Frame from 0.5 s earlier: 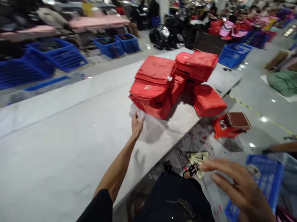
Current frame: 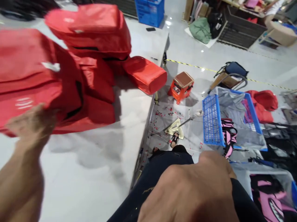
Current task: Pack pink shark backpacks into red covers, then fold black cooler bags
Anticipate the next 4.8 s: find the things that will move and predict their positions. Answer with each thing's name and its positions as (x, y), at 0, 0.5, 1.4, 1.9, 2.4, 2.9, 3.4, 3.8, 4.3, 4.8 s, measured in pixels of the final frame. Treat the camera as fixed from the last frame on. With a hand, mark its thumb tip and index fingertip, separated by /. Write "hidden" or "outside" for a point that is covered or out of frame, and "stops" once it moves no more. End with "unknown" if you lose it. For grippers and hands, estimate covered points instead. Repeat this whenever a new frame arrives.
pink shark backpack with red lining: (49, 112) (38, 148) (127, 125) (125, 121) (133, 122) (149, 127) (187, 146) (197, 138) (192, 130) (192, 130)

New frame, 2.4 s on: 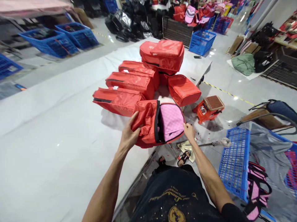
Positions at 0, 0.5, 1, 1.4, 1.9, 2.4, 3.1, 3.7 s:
pink shark backpack with red lining: (157, 123) (174, 134) (221, 170) (235, 159) (230, 141) (231, 142) (226, 142) (216, 143)
left hand: (144, 126)/(139, 113) (166, 128)/(162, 126) (220, 145)/(216, 130) (224, 144)/(230, 136) (229, 127)/(220, 129) (228, 131)/(219, 136) (219, 125)/(210, 127) unknown
right hand: (182, 125)/(182, 130) (191, 132)/(196, 121) (231, 156)/(226, 152) (243, 151)/(241, 157) (233, 127)/(236, 136) unknown

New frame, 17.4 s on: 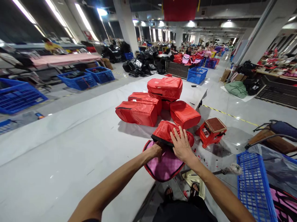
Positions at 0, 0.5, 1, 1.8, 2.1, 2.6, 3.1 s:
pink shark backpack with red lining: (168, 148) (174, 147) (211, 178) (229, 166) (225, 165) (221, 168) (225, 173)
left hand: (170, 152)/(170, 146) (171, 162)/(176, 155) unknown
right hand: (173, 146)/(170, 132) (178, 147)/(178, 137) (227, 178)/(224, 168) (247, 160)/(250, 170) (237, 147)/(238, 157) (237, 155)/(240, 164) (261, 174)/(251, 182)

